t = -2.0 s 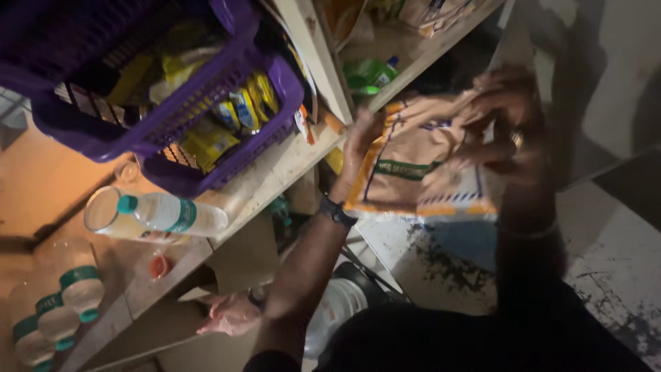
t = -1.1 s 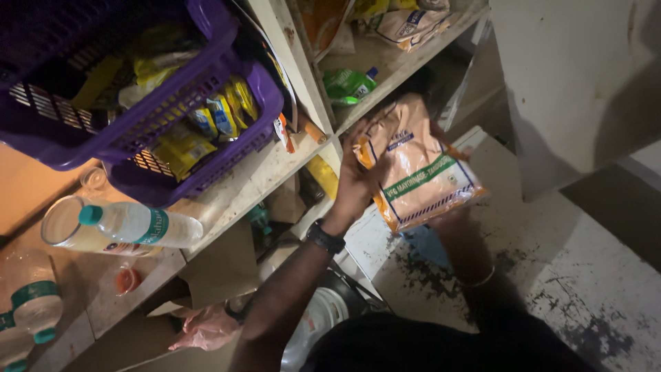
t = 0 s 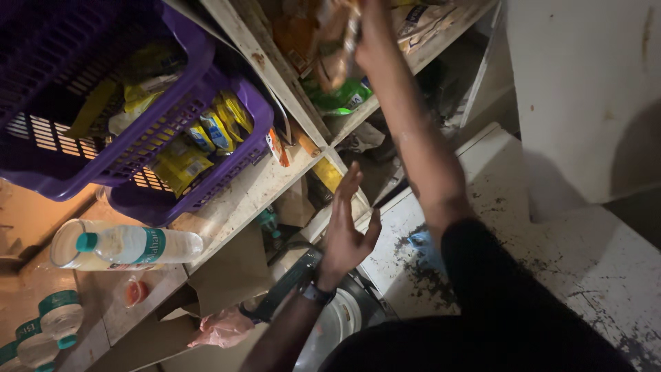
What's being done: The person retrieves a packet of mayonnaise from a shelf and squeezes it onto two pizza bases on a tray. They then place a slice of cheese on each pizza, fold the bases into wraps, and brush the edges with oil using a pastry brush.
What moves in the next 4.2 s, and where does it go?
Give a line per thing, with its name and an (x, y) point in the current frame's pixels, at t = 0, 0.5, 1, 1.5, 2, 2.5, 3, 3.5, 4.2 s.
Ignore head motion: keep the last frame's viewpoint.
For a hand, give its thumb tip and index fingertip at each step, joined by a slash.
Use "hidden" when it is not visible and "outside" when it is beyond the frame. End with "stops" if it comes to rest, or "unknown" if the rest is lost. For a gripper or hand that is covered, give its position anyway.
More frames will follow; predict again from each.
orange mayonnaise packet: (341, 41) (398, 38) (388, 30) (402, 16) (317, 52) (324, 56) (328, 50) (402, 71) (385, 187)
left hand: (375, 211)/(356, 172) (340, 266)/(347, 248) (336, 265)/(340, 251) (329, 276)/(331, 261) (331, 281)/(331, 267) (330, 282)/(330, 270) (341, 284)/(345, 274) (368, 240)/(370, 217) (354, 181)/(380, 158)
right hand: outside outside outside (406, 8)/outside (314, 52)/(325, 48) (349, 88)/(368, 37) (355, 37)/(357, 40) (442, 58)/(435, 24) (425, 182)/(408, 159)

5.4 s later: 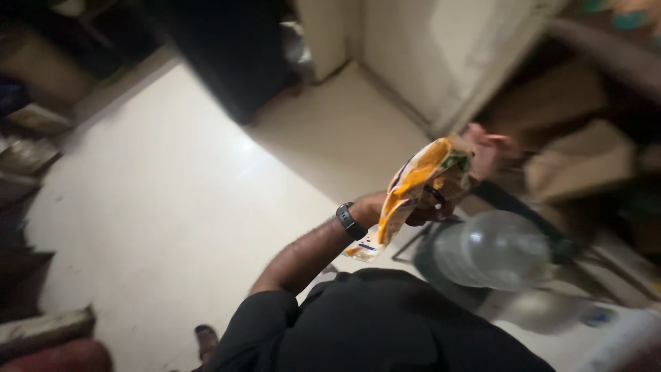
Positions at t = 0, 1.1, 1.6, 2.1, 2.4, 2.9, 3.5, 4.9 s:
orange mayonnaise packet: (411, 191) outside outside outside outside outside outside outside
left hand: (421, 203)/(435, 206) outside outside outside outside outside outside outside
right hand: (631, 238)/(629, 172) outside outside outside outside outside outside outside

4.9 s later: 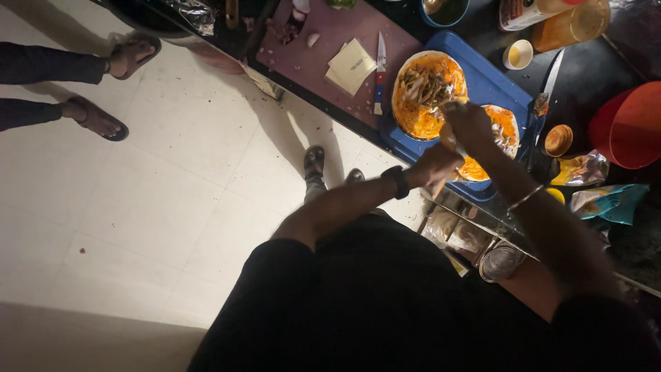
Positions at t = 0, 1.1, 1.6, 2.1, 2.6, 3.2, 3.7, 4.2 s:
orange mayonnaise packet: (448, 139) (472, 136) (493, 173) (496, 160) (496, 175) (510, 175) (517, 191) (501, 185)
left hand: (468, 158)/(465, 157) (488, 162)/(477, 152) (508, 196)/(505, 180) (516, 190)/(515, 180) (517, 201)/(522, 188) (516, 203)/(520, 197) (509, 218)/(520, 207) (502, 210)/(493, 203)
right hand: (449, 100)/(455, 109) (490, 95)/(494, 98) (484, 165)/(502, 145) (496, 133)/(498, 131) (500, 157)/(500, 141) (519, 155)/(529, 149) (547, 161)/(547, 158) (524, 169)/(514, 176)

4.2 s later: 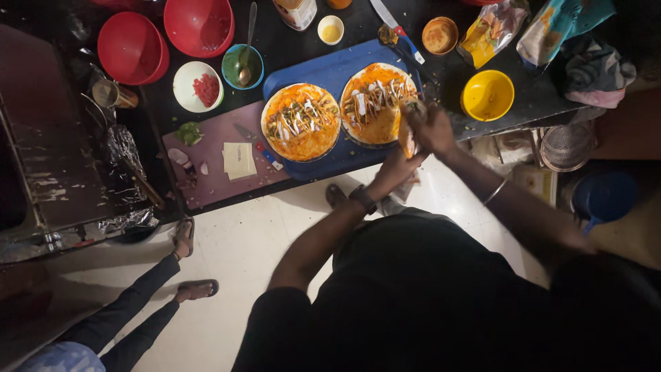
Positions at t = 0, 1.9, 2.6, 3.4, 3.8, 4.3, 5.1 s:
plastic-wrapped cheese slice: (240, 159) (240, 159) (239, 160) (231, 170) (236, 205) (227, 203) (237, 209)
left hand: (429, 152)/(425, 149) (248, 168)/(223, 149) (249, 169)/(205, 144) (211, 184)/(201, 172) (204, 241)/(199, 243) (200, 245)/(195, 222) (221, 254)/(201, 233)
right hand: (405, 111)/(415, 116) (480, 132)/(486, 120) (370, 169)/(373, 163) (270, 200)/(270, 185) (232, 212)/(224, 213) (213, 242)/(206, 229) (231, 230)/(208, 232)

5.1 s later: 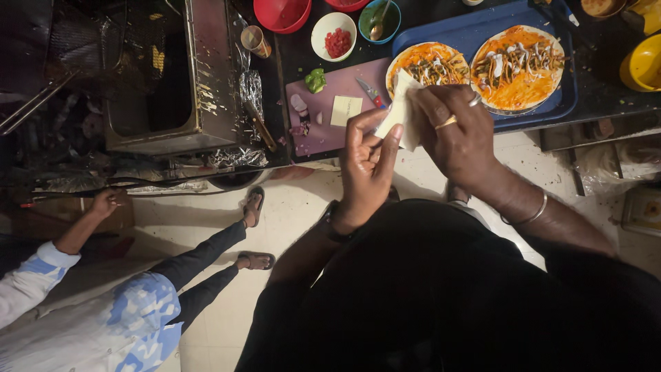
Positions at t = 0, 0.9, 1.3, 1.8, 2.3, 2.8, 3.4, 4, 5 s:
plastic-wrapped cheese slice: (401, 109) (386, 130) (375, 121) (379, 138) (379, 137) (377, 147) (383, 153) (376, 124) (367, 104)
left hand: (399, 134)/(384, 110) (372, 135)/(372, 110) (390, 144)/(360, 104) (386, 160)/(368, 116) (396, 159)/(364, 124) (393, 172)/(394, 151) (364, 139)/(378, 133) (393, 143)/(360, 98) (364, 125)/(344, 87)
right hand: (416, 110)/(415, 90) (419, 103)/(427, 99) (405, 124)/(422, 119) (448, 98)/(457, 95) (412, 112)/(421, 114) (404, 134)/(409, 112) (394, 118)/(398, 125) (389, 107)/(392, 110) (378, 99)/(381, 104)

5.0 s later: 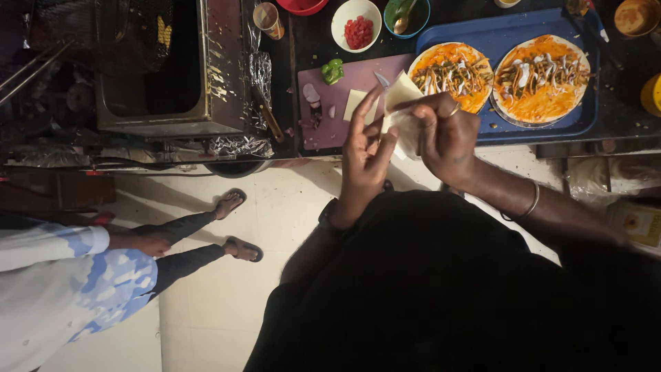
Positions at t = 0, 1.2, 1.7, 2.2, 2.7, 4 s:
plastic-wrapped cheese slice: (403, 112) (316, 141) (315, 154) (293, 162) (303, 186) (297, 155)
left hand: (395, 132)/(377, 89) (313, 140)/(301, 132) (305, 157)/(296, 145) (293, 173)/(292, 159) (307, 204)/(290, 178) (281, 162)/(283, 149)
right hand: (420, 108)/(420, 113) (348, 112)/(351, 104) (332, 150)/(326, 134) (319, 145)/(325, 137) (334, 157)/(322, 151) unknown

